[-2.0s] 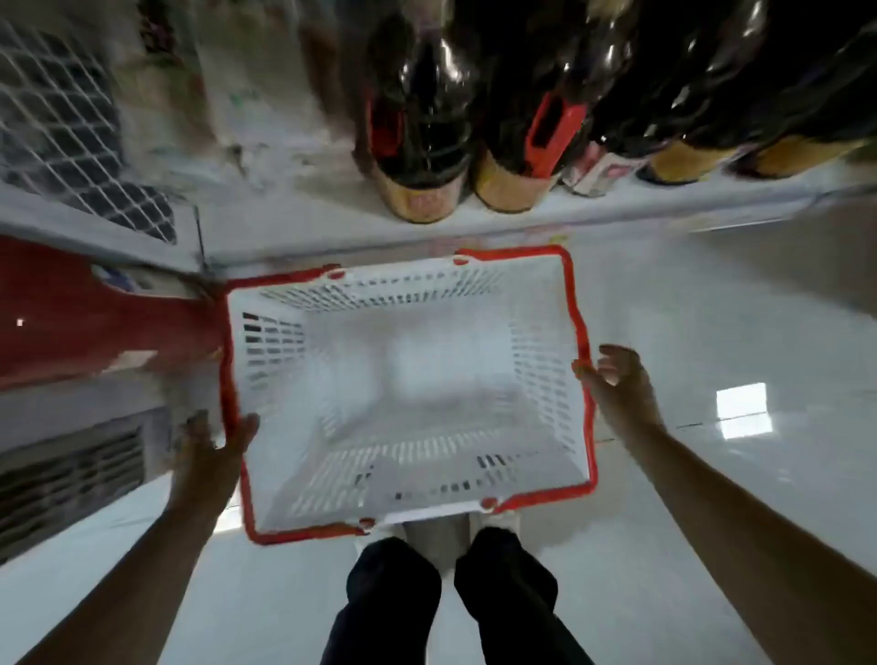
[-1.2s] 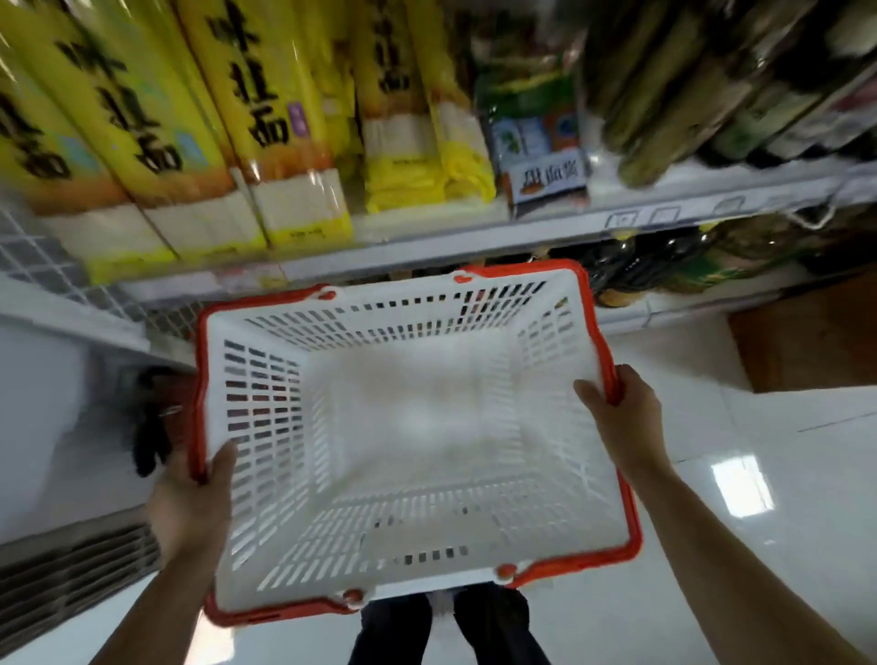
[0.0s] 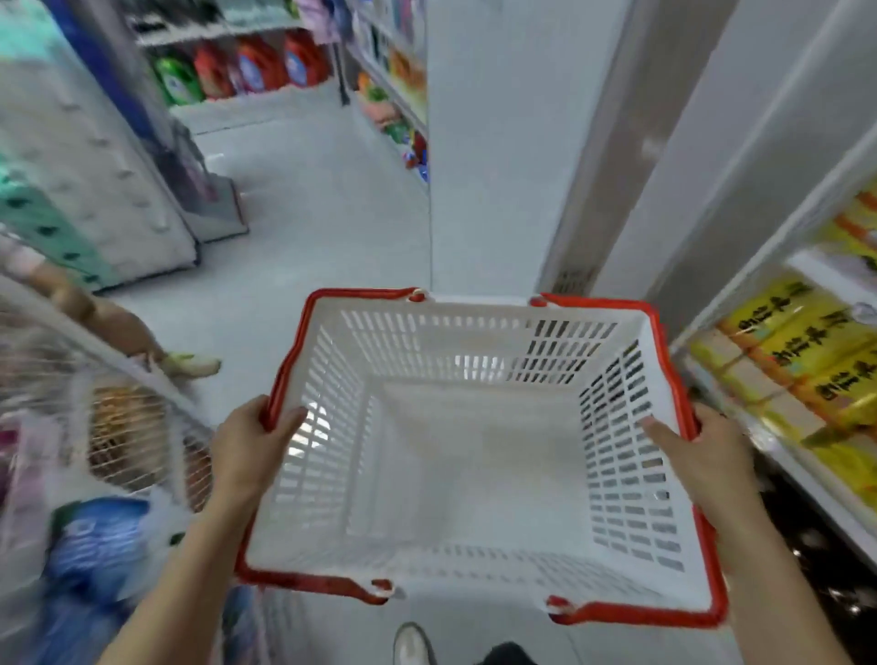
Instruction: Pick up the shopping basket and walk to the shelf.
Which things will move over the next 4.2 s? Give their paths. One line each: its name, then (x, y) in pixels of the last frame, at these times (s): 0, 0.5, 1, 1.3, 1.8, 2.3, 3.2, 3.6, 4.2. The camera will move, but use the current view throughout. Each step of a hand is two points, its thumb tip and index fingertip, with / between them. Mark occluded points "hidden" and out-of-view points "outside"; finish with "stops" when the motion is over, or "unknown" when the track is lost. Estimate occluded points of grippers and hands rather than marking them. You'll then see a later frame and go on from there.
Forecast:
white shopping basket with red handles: (480, 455) (323, 329) (283, 220) (267, 167) (259, 107) (253, 66) (278, 24) (312, 26) (346, 85)
left hand: (308, 402)/(285, 429) (167, 353)/(155, 364) (163, 231)/(160, 242) (162, 169)/(157, 180) (174, 110)/(171, 118) (181, 64)/(177, 72) (230, 10)/(221, 16) (279, 10)/(268, 14) (335, 61)/(326, 61)
right hand: (639, 416)/(653, 414) (435, 264)/(451, 269) (376, 183)/(388, 185) (352, 141)/(367, 145) (327, 86)/(334, 87) (314, 52)/(324, 57) (330, 24)/(332, 26) (356, 30)/(352, 21) (372, 90)/(370, 89)

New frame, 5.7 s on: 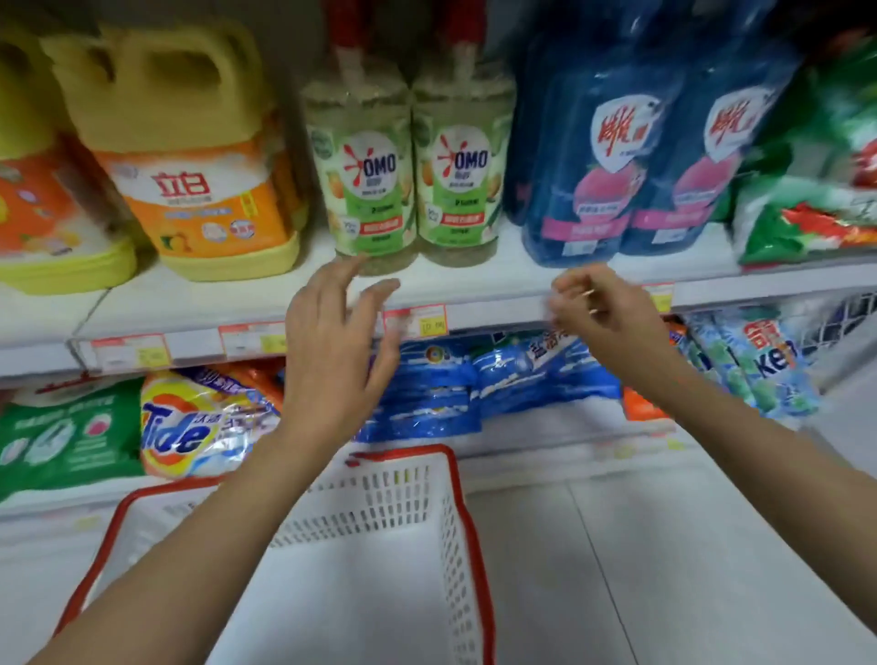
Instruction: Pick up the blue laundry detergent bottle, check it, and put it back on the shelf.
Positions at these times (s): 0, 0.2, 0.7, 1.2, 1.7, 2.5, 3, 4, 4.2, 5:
blue detergent pump bottle: (699, 144) (699, 144) (710, 142) (784, 130) (790, 272) (632, 393) (628, 462) (704, 472) (671, 510) (671, 548)
left hand: (388, 327)/(384, 283) (564, 239)/(562, 160) (614, 213)/(615, 123) (622, 213)/(627, 115) (800, 358)/(741, 258) (668, 504)/(607, 390) (648, 490)/(608, 448) (645, 423)/(636, 406) (668, 462)/(633, 446) (679, 551)/(634, 499)
right hand: (549, 300)/(556, 295) (715, 163)/(758, 139) (672, 185)/(724, 137) (754, 179)/(840, 70) (760, 296)/(783, 260) (696, 344)/(678, 358) (667, 410)/(695, 371) (709, 448)/(759, 338) (748, 493)/(698, 378) (659, 499)/(691, 482)

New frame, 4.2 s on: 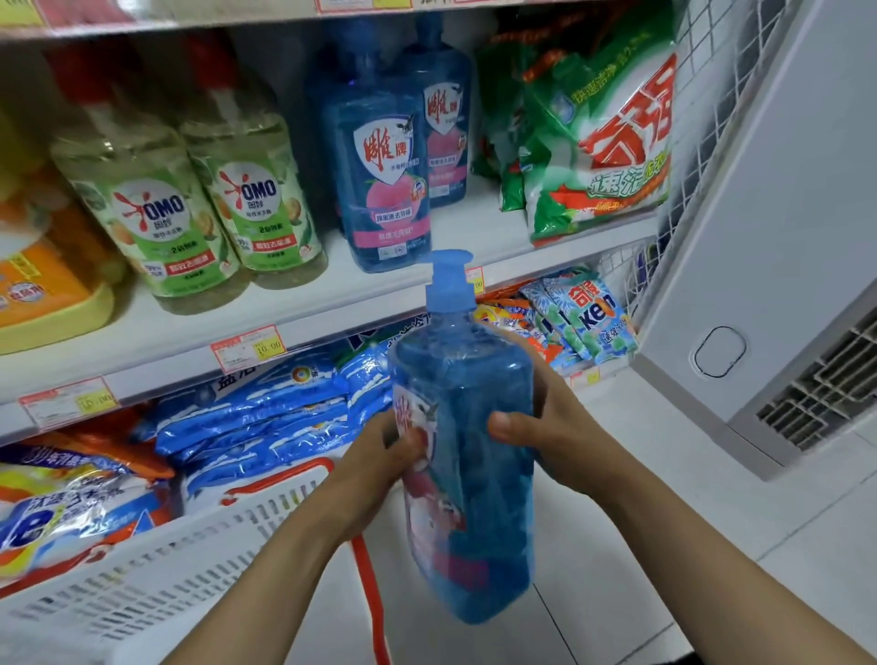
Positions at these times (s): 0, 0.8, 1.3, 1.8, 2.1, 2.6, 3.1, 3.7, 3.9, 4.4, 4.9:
blue detergent pump bottle: (466, 459) (510, 494) (525, 510) (529, 517) stops
blue detergent pump bottle: (377, 167) (377, 167) (377, 167) (377, 167) (377, 167) (383, 171) (384, 186) (425, 401) (457, 474) (470, 451) (470, 422)
left hand: (450, 421)/(449, 415) (506, 492)/(484, 460) (518, 520)/(507, 491) (463, 455)/(456, 431) (338, 342)/(325, 285) (336, 354)/(324, 285) (338, 319)/(315, 269) (302, 229)/(341, 263) (368, 362)/(395, 379) (439, 428)/(433, 424) (494, 462)/(460, 416)
right hand: (469, 428)/(463, 347) (484, 454)/(508, 433) (514, 492)/(533, 478) (513, 461)/(521, 455) (412, 226)/(441, 184) (370, 228)/(418, 164) (397, 242)/(426, 146) (426, 442)/(433, 354) (451, 474)/(451, 417) (488, 409)/(454, 429) (521, 355)/(484, 375)

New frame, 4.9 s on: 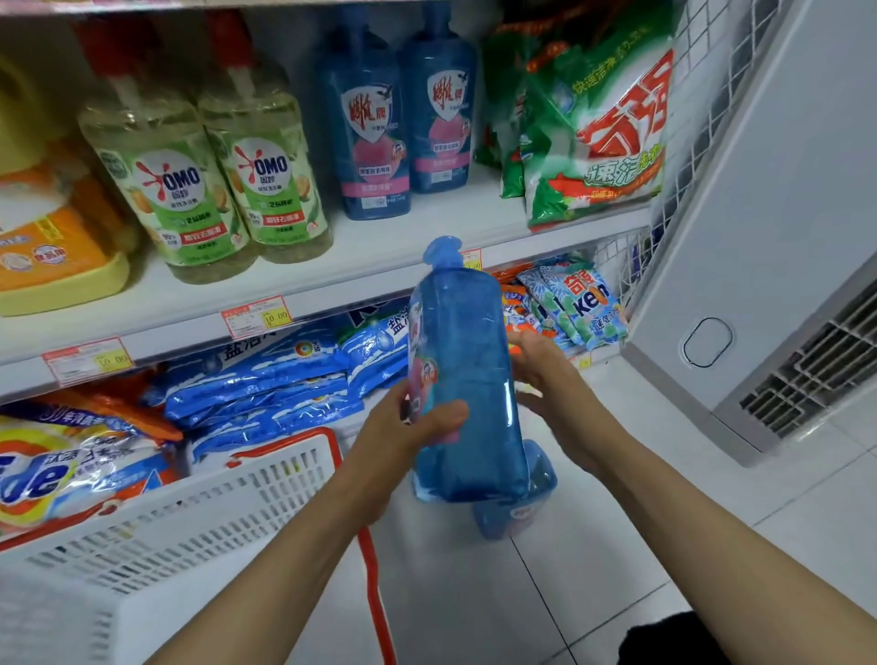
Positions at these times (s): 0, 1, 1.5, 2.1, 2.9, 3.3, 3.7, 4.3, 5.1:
blue detergent pump bottle: (521, 494) (521, 494) (521, 494) (521, 494) (521, 494) (521, 493) (545, 521) (544, 512) (544, 512)
blue detergent pump bottle: (463, 384) (468, 403) (457, 420) (448, 404) (447, 466) (470, 530) (490, 545) (475, 534) (475, 534)
left hand: (484, 418)/(455, 383) (482, 418)/(428, 384) (432, 385)/(453, 381) (405, 351)/(404, 350) (447, 435)/(433, 409) (466, 497)/(452, 479) (486, 518)/(476, 500) (413, 334)/(406, 303) (391, 296)/(392, 248)
right hand: (512, 324)/(478, 345) (483, 337)/(470, 340) (455, 406)/(466, 338) (450, 396)/(465, 342) (498, 448)/(489, 426) (508, 470)/(513, 463) (528, 502)/(532, 498) (492, 327)/(481, 317) (424, 135)/(462, 128)

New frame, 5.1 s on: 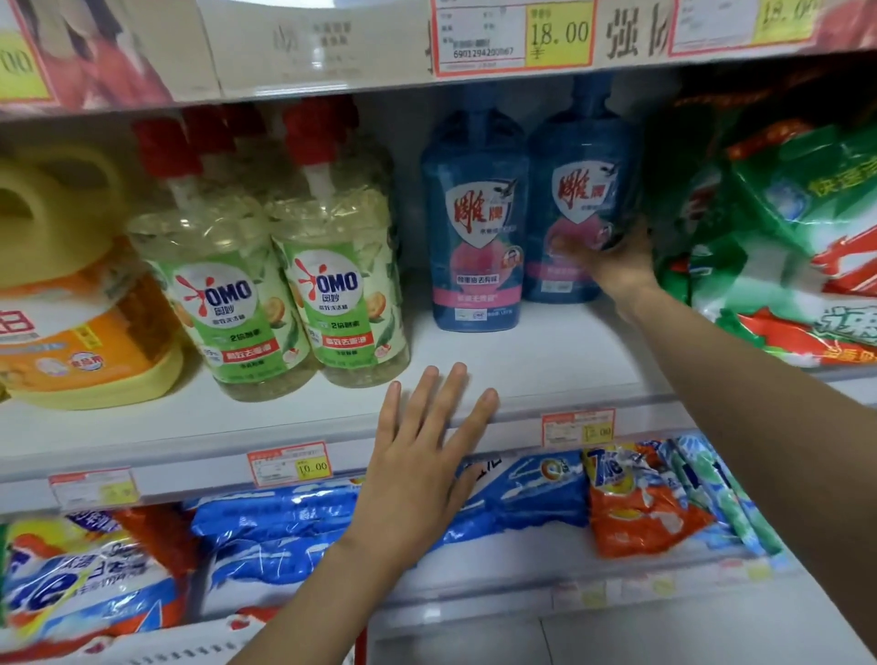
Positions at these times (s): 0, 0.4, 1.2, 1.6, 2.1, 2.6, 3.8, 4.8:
blue detergent pump bottle: (578, 203) (593, 229) (664, 372) outside outside outside outside outside
left hand: (469, 459)/(482, 390) (471, 459)/(482, 391) (599, 459)/(551, 382) outside/(566, 664) outside outside outside outside/(560, 664)
right hand: (549, 236)/(602, 222) (565, 273)/(634, 231) (660, 360)/(685, 353) outside/(619, 632) outside outside/(680, 649) outside/(689, 610) outside/(621, 612)

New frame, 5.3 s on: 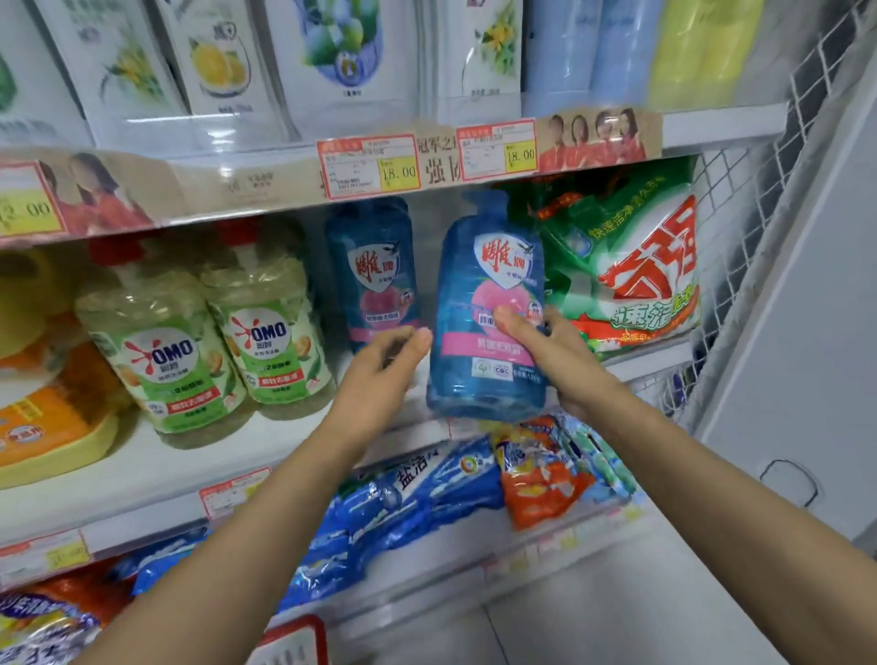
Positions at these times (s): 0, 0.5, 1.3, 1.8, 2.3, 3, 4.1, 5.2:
blue detergent pump bottle: (489, 313) (485, 268) (471, 258) (473, 243) stops
blue detergent pump bottle: (374, 271) (375, 275) (395, 284) (410, 305) (435, 298) (424, 307) (440, 593) (510, 620)
left hand: (428, 332)/(430, 334) (383, 314)/(347, 296) (425, 310)/(380, 301) (441, 327)/(379, 312) (442, 329)/(430, 321) (437, 360)/(389, 318) outside/(421, 544) outside/(463, 608)
right hand: (494, 315)/(501, 306) (477, 291)/(513, 244) (467, 297)/(501, 268) (423, 324)/(437, 280) (456, 314)/(454, 253) (465, 359)/(482, 269) (500, 536)/(476, 514) (496, 575)/(497, 518)

